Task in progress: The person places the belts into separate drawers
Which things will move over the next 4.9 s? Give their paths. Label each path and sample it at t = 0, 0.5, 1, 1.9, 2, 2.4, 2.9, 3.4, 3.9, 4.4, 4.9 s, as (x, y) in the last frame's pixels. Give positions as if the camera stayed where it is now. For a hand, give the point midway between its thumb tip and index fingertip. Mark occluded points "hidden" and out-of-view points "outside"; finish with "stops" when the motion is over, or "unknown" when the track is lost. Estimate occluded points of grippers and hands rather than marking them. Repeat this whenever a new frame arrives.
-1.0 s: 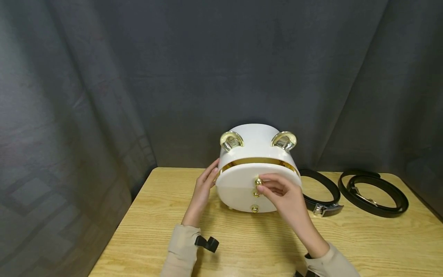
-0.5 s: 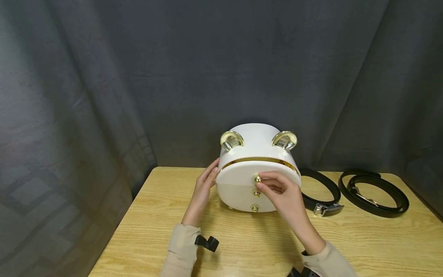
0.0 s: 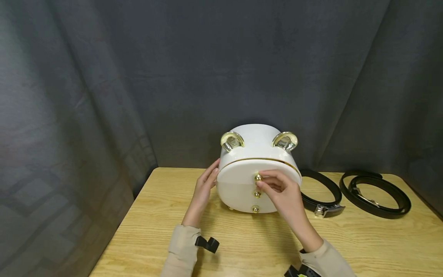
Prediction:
right hand: (261, 180) (261, 178) (261, 177) (264, 183) (266, 185) (267, 192) (263, 197) (260, 196) (258, 196) (258, 197) (259, 201)

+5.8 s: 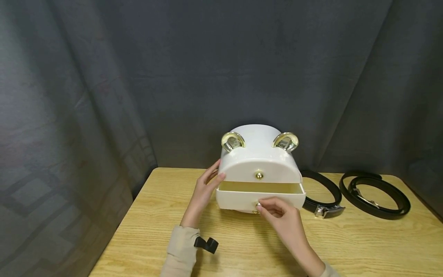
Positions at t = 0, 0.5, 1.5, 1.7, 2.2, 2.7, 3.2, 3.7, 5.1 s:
white rectangular drawer with gold knob: (260, 198) (260, 199) (261, 202) (261, 203) (261, 205) (261, 207) stops
right hand: (260, 207) (260, 211) (263, 219) (263, 221) (263, 227) (262, 232) (262, 234) (262, 237) (263, 238)

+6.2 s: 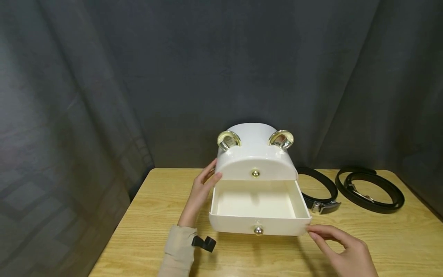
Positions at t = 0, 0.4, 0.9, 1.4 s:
right hand: (313, 234) (322, 229) (328, 220) (325, 207)

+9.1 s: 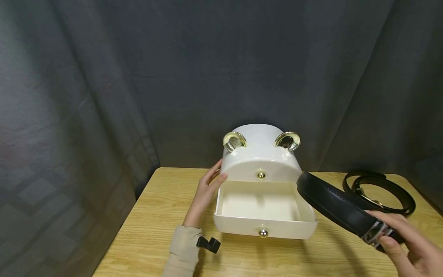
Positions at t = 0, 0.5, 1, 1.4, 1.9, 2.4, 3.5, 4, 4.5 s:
coiled black belt with silver buckle: hidden (334, 209) (317, 211) (302, 212) (286, 211) (278, 208) (266, 202) (264, 199) (262, 198)

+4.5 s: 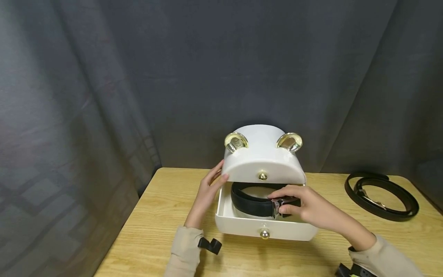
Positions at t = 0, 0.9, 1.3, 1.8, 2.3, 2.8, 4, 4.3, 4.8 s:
right hand: (276, 207) (277, 217) (277, 220) (277, 221) (278, 209) (281, 232) (273, 243) (269, 243) (267, 241)

